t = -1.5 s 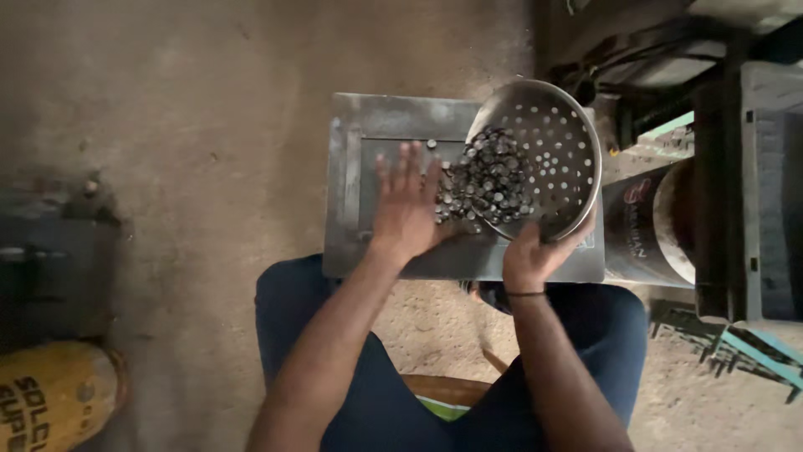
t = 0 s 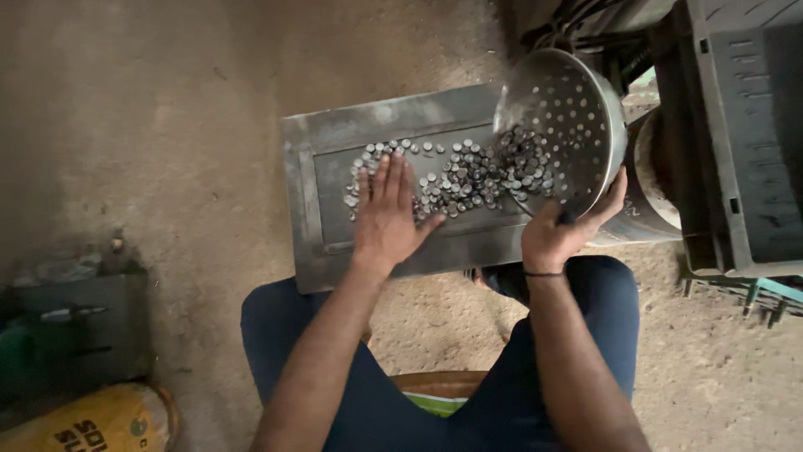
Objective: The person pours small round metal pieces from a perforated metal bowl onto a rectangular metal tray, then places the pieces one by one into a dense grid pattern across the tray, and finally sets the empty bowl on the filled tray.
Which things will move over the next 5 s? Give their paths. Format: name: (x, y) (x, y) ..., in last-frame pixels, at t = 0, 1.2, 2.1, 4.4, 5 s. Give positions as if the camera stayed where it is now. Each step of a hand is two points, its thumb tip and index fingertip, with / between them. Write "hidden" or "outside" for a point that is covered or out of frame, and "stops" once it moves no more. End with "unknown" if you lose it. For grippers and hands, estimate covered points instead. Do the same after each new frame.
perforated metal bowl: (560, 136) (560, 122) (610, 115) (740, 186) hidden
rectangular gray metal tray: (424, 185) (424, 185) (424, 185) (440, 172) (447, 167)
batch of small round metal pieces: (458, 176) (463, 170) (462, 166) (429, 172) (446, 160)
left hand: (443, 217)/(404, 163) (379, 146)/(348, 108) (484, 196)/(442, 139) (313, 192)/(310, 190) (329, 184)/(331, 194)
right hand: (557, 211)/(624, 169) (570, 190)/(622, 152) (596, 193)/(672, 152) unknown

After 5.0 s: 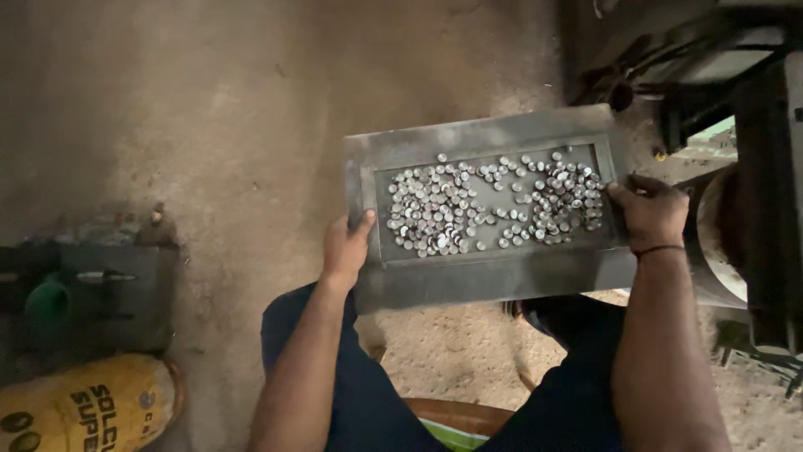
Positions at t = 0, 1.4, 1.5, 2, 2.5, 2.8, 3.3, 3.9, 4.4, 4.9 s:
rectangular gray metal tray: (489, 207) (476, 190) stops
batch of small round metal pieces: (494, 205) (469, 185) stops
left hand: (371, 213)/(370, 222) (406, 173)/(400, 164) (410, 179)/(405, 173) (411, 176)/(404, 170) (394, 167)/(388, 159) (396, 170)/(391, 164) (410, 187)/(402, 177) (410, 189)/(404, 180) (413, 179)/(409, 173) (419, 185)/(417, 173)
right hand: (611, 187)/(631, 179) (431, 176)/(421, 156) (431, 182)/(418, 165) (436, 177)/(433, 168) (441, 173)/(438, 170) (433, 170)/(429, 160) (447, 157)/(452, 158) (451, 161)/(461, 163) (435, 173)/(440, 173) (439, 171)/(442, 169)

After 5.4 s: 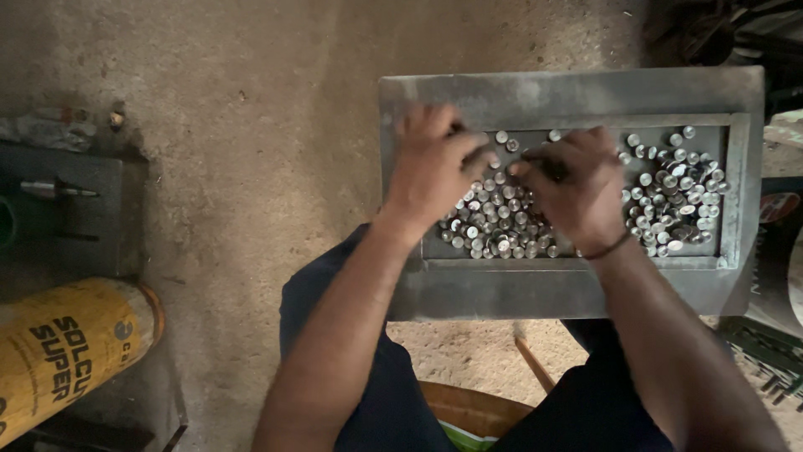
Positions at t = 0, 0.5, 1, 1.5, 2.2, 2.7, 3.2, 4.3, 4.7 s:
left hand: (491, 161)/(484, 148) (484, 188)/(482, 170) (477, 183)/(462, 158) (475, 195)/(470, 178) (458, 159)/(447, 146) (448, 173)/(440, 153) (443, 166)/(438, 151) (437, 169)/(433, 156) (444, 189)/(436, 171)
right hand: (513, 169)/(525, 161) (523, 176)/(527, 170) (527, 172)/(530, 166) (524, 181)/(526, 173) (493, 186)/(487, 168) (489, 176)/(493, 171) (474, 175)/(467, 157) (458, 163)/(461, 158) (469, 153)/(476, 154)

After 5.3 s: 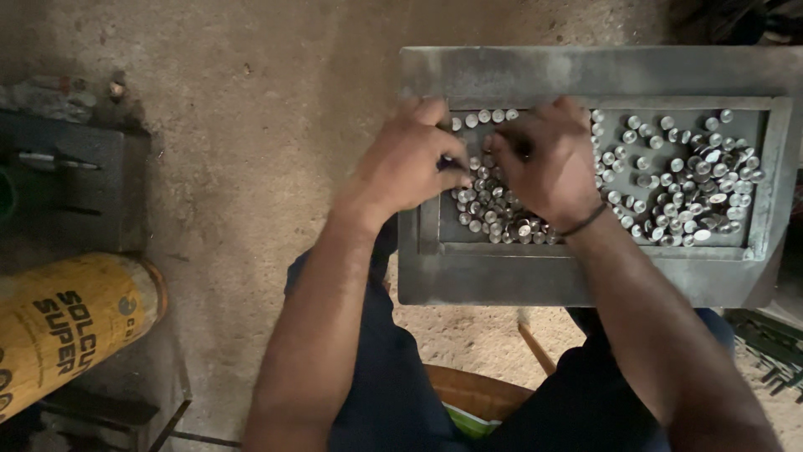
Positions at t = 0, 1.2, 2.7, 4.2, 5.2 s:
left hand: (466, 180)/(459, 159) (469, 164)/(468, 151) (474, 181)/(475, 167) (472, 215)/(474, 198) (480, 207)/(477, 187)
right hand: (493, 143)/(499, 135) (489, 170)/(492, 163) (495, 187)/(496, 181) (505, 159)/(511, 150) (509, 179)/(524, 168)

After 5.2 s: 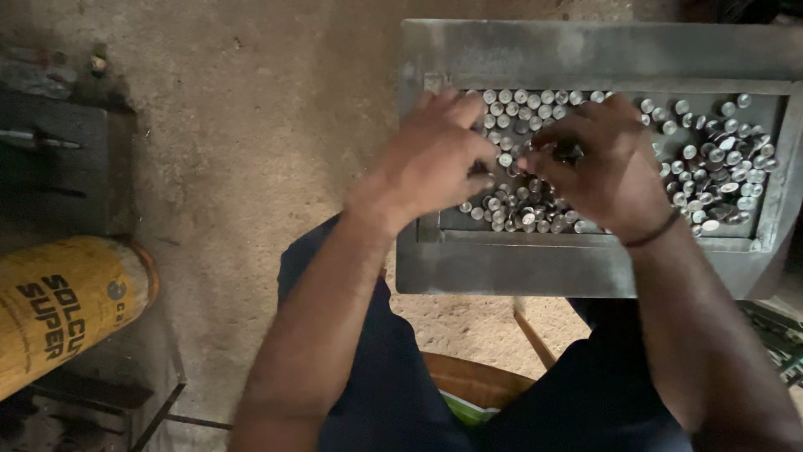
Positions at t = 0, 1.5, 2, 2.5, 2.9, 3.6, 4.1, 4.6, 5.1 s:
left hand: (485, 192)/(483, 172) (445, 197)/(447, 177) (442, 194)/(449, 172) (448, 191)/(441, 173) (462, 211)/(475, 194) (461, 196)/(468, 174) (462, 188)/(454, 181) (484, 209)/(487, 193) (483, 205)/(483, 195)
right hand: (517, 163)/(533, 152) (510, 176)/(518, 167) (527, 161)/(538, 162) (520, 172)/(528, 163) (532, 168)/(531, 160) (522, 152)/(529, 150) (524, 147)/(533, 149) (507, 214)/(515, 206) (512, 207)/(519, 193)

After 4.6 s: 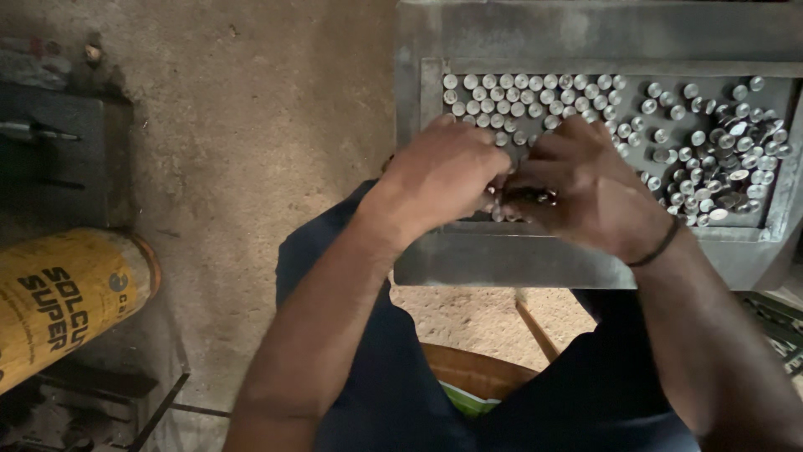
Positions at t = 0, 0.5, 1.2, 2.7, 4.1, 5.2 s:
batch of small round metal pieces: (610, 148) (610, 150) (611, 148) (598, 171) (608, 164) (604, 161)
left hand: (485, 198)/(488, 182) (484, 194)/(484, 184) (474, 190)/(487, 186) (528, 185)/(521, 181) (542, 226)/(538, 215) (525, 178)/(522, 172)
right hand: (508, 203)/(516, 195) (514, 196)/(520, 181) (528, 173)/(538, 170) (544, 237)/(634, 166) (615, 204)/(618, 201) (613, 178)/(613, 182)

